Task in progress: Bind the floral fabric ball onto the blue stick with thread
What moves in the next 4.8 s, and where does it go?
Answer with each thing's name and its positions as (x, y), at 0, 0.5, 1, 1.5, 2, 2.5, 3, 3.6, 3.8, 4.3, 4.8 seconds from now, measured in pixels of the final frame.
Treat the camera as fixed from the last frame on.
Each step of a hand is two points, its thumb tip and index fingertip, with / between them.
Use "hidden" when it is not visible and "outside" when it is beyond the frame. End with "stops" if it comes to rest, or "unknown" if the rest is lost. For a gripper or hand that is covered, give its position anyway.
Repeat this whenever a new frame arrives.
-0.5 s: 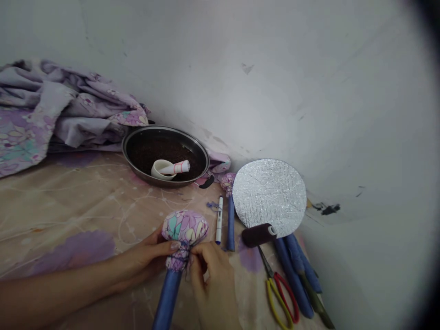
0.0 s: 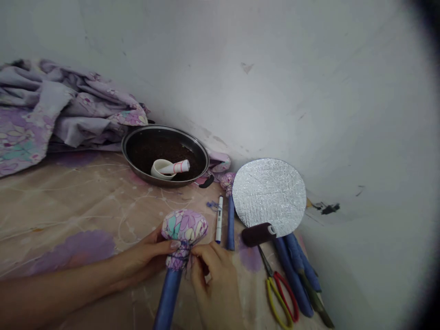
left hand: (183, 245)/(188, 230) (182, 248)/(188, 226) (183, 247)/(184, 235) (181, 247)/(187, 228) (182, 247)/(180, 238) (183, 246)/(184, 232) (180, 250)/(182, 236) (185, 247)/(187, 228) (184, 251)/(182, 239) (186, 245)/(185, 237) (185, 249)/(190, 224)
right hand: (200, 260)/(184, 263) (202, 260)/(183, 263) (200, 260)/(186, 265) (199, 257)/(184, 263) (195, 257)/(182, 261) (197, 256)/(183, 262) (196, 257)/(183, 262) (199, 259)/(188, 265) (198, 258)/(186, 265) (200, 256)/(189, 263) (204, 250)/(190, 257)

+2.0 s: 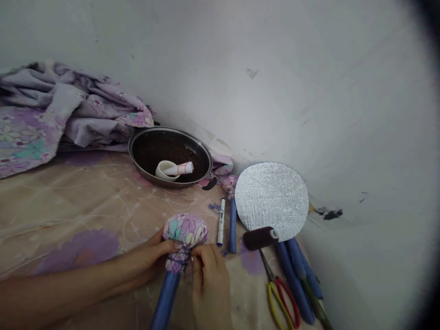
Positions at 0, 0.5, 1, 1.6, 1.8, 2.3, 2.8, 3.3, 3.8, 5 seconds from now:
floral fabric ball on blue stick: (180, 254) (180, 254) (180, 254) (180, 255) (182, 255) (183, 255) (186, 259) (185, 262) (186, 264) (183, 257)
needle with dark thread: (190, 253) (190, 253) (189, 254) (192, 256) (193, 255) (194, 253) (199, 251) (192, 251) (200, 251) (192, 248)
left hand: (185, 249)/(183, 240) (186, 247)/(186, 234) (183, 251)/(184, 237) (188, 248)/(190, 229) (188, 252)/(184, 241) (189, 247)/(188, 238) (188, 250)/(192, 226) (186, 255)/(192, 227) (191, 257)/(194, 232) (186, 252)/(189, 224)
right hand: (197, 259)/(184, 263) (199, 258)/(186, 263) (198, 259)/(186, 264) (201, 261)/(190, 266) (200, 260)/(189, 267) (202, 258)/(191, 265) (207, 252)/(193, 259) (203, 253)/(188, 262) (212, 250)/(201, 261) (192, 254)/(186, 254)

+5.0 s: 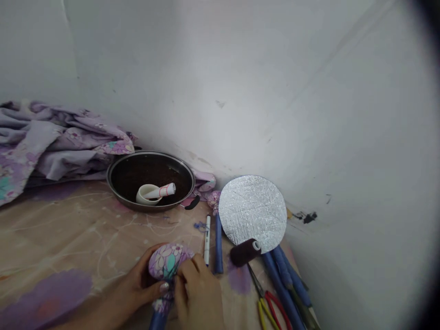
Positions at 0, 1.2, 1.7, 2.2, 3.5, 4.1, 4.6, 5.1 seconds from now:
floral fabric ball on blue stick: (167, 287) (163, 280) (164, 277) (163, 280) (162, 275) (163, 281) (165, 285) (163, 281)
needle with dark thread: (177, 275) hidden hidden (200, 274) (176, 275) (190, 270) (188, 271) (204, 287)
left hand: (169, 281)/(174, 248) (163, 270)/(167, 242) (165, 265)/(168, 242) (164, 270)/(169, 247) (160, 266)/(166, 260) (159, 276)/(170, 260) (161, 278)/(175, 257) (158, 273)/(170, 261)

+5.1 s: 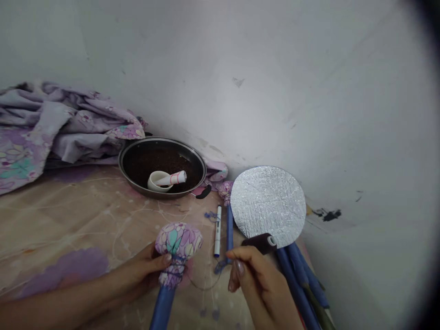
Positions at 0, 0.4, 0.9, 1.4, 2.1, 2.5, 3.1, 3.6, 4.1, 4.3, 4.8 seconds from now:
needle with dark thread: (217, 278) (193, 266) (187, 265) (187, 265) (187, 270) (186, 272) (183, 272) (183, 272) (183, 272) (183, 272) (185, 269)
left hand: (170, 259)/(181, 248) (170, 257)/(183, 246) (173, 256)/(180, 254) (174, 257)/(180, 253) (176, 265)/(185, 237) (176, 265)/(183, 229) (176, 262)/(180, 231) (176, 264)/(182, 234) (176, 264)/(180, 235) (175, 265)/(181, 237) (178, 261)/(182, 233)
right hand: (233, 263)/(219, 261) (204, 270)/(189, 276) (197, 278)/(182, 277) (194, 277)/(180, 278) (194, 278)/(181, 281) (191, 280)/(179, 285) (188, 276)/(176, 283) (187, 271)/(178, 281) (187, 273)/(176, 281) (187, 272)/(176, 280) (188, 269)/(181, 275)

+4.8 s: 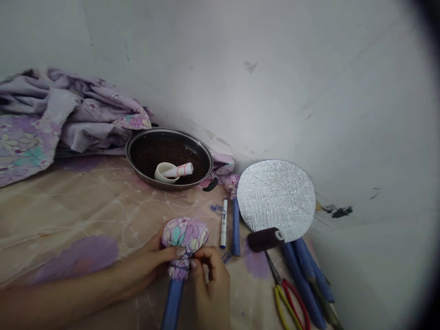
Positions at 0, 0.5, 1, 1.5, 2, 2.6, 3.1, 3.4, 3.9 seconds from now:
needle with dark thread: (192, 258) (194, 258) (194, 257) (193, 259) (193, 258) (200, 250) (197, 258) stops
left hand: (185, 251)/(188, 224) (185, 252)/(191, 226) (187, 250)/(190, 224) (186, 252)/(188, 226) (185, 251)/(186, 224) (185, 252)/(190, 223) (184, 252)/(190, 231) (188, 254)/(191, 237) (188, 253)/(193, 225)
right hand: (195, 258)/(188, 264) (197, 258)/(189, 270) (199, 259)/(189, 271) (199, 259)/(188, 272) (199, 254)/(188, 271) (204, 254)/(198, 259) (201, 260)/(193, 268) (199, 258)/(190, 270) (203, 258)/(196, 262)

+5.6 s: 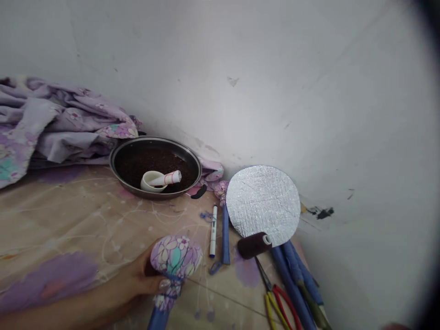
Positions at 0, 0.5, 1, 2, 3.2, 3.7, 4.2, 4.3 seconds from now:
floral fabric ball on blue stick: (170, 283) (172, 282) (168, 268) (164, 258) (165, 268) stops
needle with dark thread: hidden hidden (231, 274) (191, 269) (203, 255) (191, 264) (177, 273) (177, 273)
left hand: (168, 280)/(182, 244) (171, 278)/(181, 243) (167, 264)/(178, 249) (164, 253)/(169, 242) (166, 264)/(174, 249) (168, 263)/(173, 251) (167, 265)/(167, 260) (167, 265)/(169, 259)

